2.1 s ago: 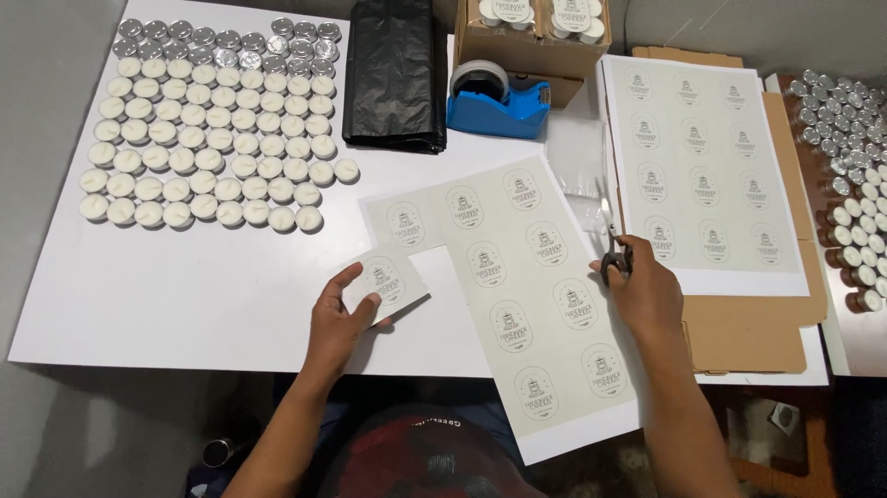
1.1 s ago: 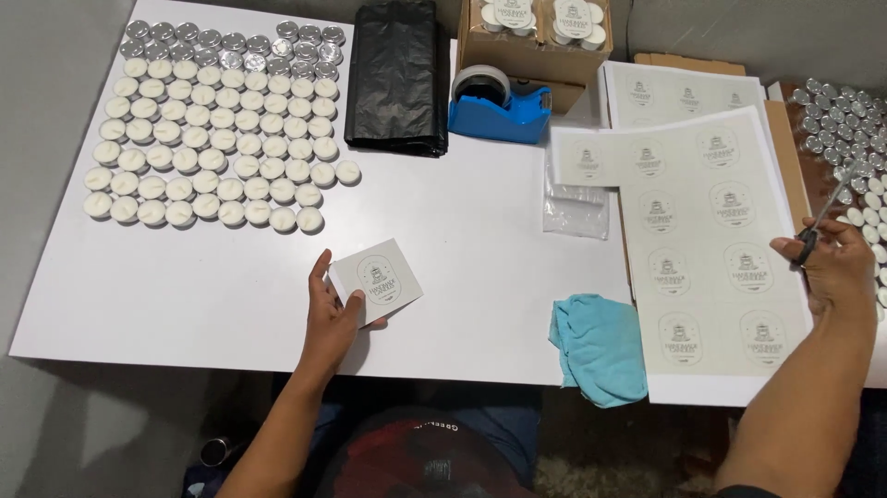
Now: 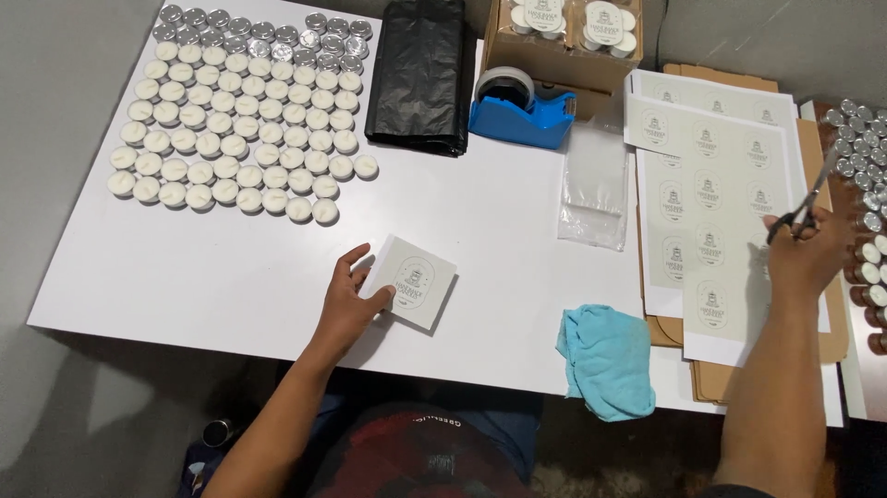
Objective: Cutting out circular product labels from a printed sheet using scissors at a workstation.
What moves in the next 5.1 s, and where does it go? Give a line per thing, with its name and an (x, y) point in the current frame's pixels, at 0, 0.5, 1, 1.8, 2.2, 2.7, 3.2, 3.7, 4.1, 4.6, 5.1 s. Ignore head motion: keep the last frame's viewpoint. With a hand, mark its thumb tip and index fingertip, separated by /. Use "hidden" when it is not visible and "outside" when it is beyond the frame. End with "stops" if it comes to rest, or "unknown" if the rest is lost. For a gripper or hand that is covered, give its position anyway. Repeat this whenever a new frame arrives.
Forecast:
black-handled scissors: (805, 208) (605, 204) (459, 208) (490, 247) (492, 271) (474, 246) (502, 265) (482, 301) (475, 300) stops
small square label cutout: (412, 282) (414, 254) (438, 273) (436, 239) (431, 240) (463, 299) (438, 240) (439, 230) (450, 239) stops
left hand: (391, 288)/(369, 249) (392, 262)/(374, 226) (416, 268)/(409, 205) (419, 247)/(402, 217) (416, 250)/(392, 207) (441, 281)/(448, 259) (428, 266)/(425, 236) (422, 252)/(418, 201) (438, 258)/(430, 211) (443, 262)/(434, 214) (443, 264)/(435, 215)
right hand: (777, 222)/(805, 212) (596, 237)/(607, 204) (458, 246)/(465, 211) (466, 263)/(483, 251) (475, 290)/(486, 274) (475, 286)/(482, 253) (491, 288)/(497, 267) (476, 325)/(472, 311) (468, 324)/(465, 307) stops

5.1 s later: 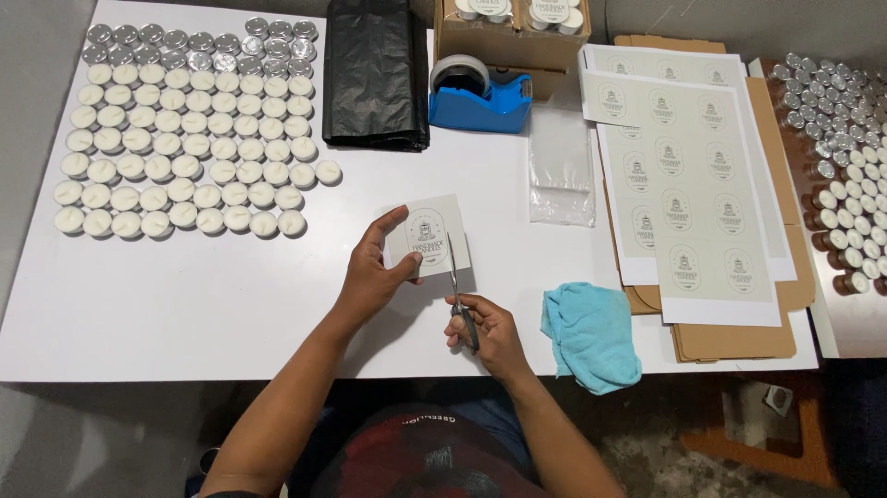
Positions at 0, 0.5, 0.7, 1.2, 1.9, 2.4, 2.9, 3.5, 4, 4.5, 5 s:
small square label cutout: (425, 237) (428, 238) (428, 237) (429, 237) (432, 236) (437, 247) (436, 245) (435, 247) (435, 245) (435, 246) (441, 253)
left hand: (419, 261)/(405, 212) (420, 261)/(407, 214) (421, 261)/(408, 212) (421, 261)/(407, 212) (424, 260)/(409, 211) (427, 269)/(416, 218) (426, 270)/(416, 219) (428, 270)/(417, 219) (427, 269)/(417, 218) (426, 270)/(415, 219) (432, 277)/(424, 225)

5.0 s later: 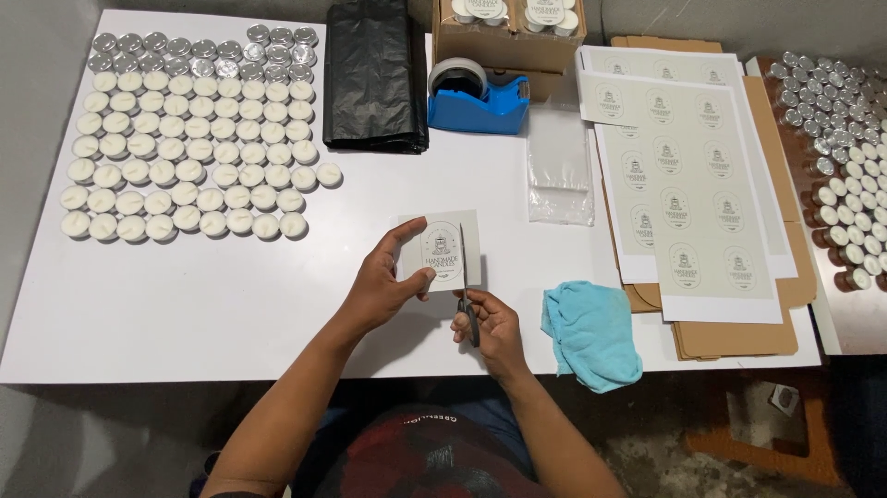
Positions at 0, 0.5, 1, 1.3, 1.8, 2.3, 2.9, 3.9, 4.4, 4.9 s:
right hand: (454, 316)/(458, 294) (457, 314)/(478, 295) (459, 313)/(486, 305) (457, 312)/(486, 309) (456, 314)/(472, 299) (456, 316)/(464, 285) (456, 316)/(464, 283) stops

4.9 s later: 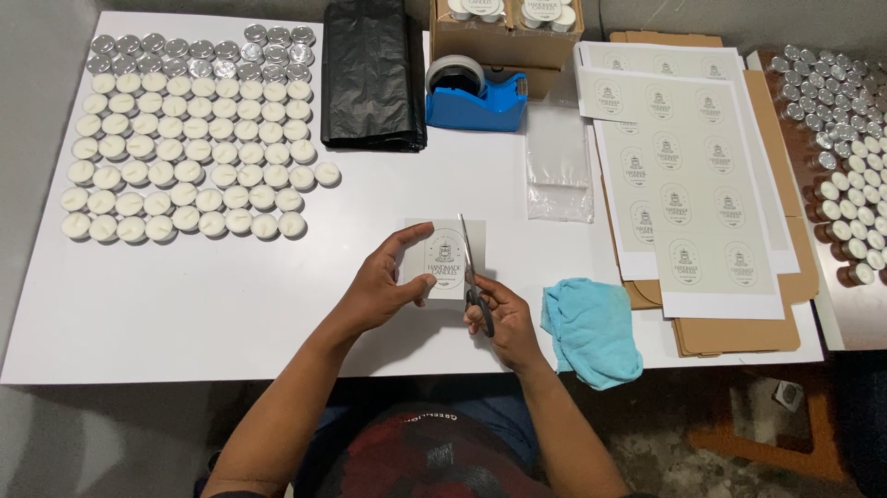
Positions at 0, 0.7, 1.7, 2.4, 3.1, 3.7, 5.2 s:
small square label cutout: (443, 259) (440, 262) (439, 267) (440, 269) (439, 271) (437, 271) (418, 253)
left hand: (431, 282)/(430, 230) (427, 285)/(430, 231) (427, 269)/(406, 217) (427, 274)/(409, 219) (427, 277)/(413, 221) (426, 276)/(414, 215) (427, 255)/(416, 249)

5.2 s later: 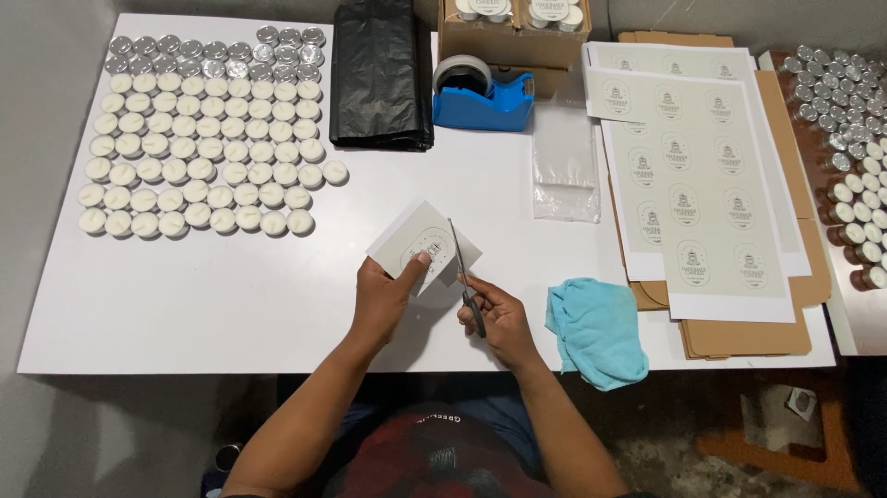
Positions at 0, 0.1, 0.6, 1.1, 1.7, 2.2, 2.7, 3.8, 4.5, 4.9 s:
left hand: (431, 252)/(421, 246) (433, 250)/(423, 247) (440, 254)/(426, 249) (438, 253)/(424, 245) (439, 254)/(428, 243) (437, 257)/(426, 244) (434, 261)/(421, 245) (431, 271)/(417, 247) stops

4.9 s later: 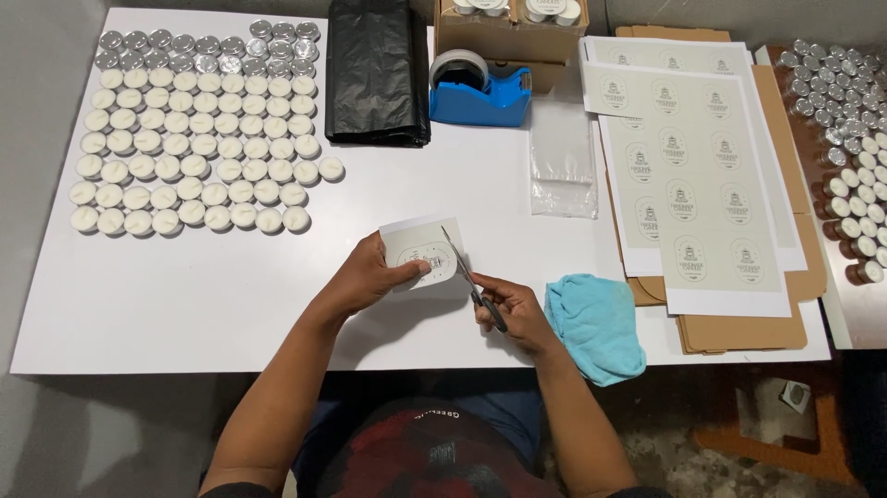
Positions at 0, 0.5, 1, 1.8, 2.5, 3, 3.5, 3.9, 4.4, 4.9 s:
small square label cutout: (423, 253) (420, 255) (420, 254) (427, 237) (429, 237) (427, 238) (424, 239) (425, 237) (427, 235) (433, 230)
left hand: (433, 271)/(423, 244) (429, 275)/(421, 245) (428, 274)/(422, 245) (426, 248)/(419, 237) (433, 252)/(424, 245) (431, 254)/(422, 244) (427, 256)/(419, 243) (427, 258)/(420, 241) (424, 251)/(409, 217) (434, 246)/(429, 244)

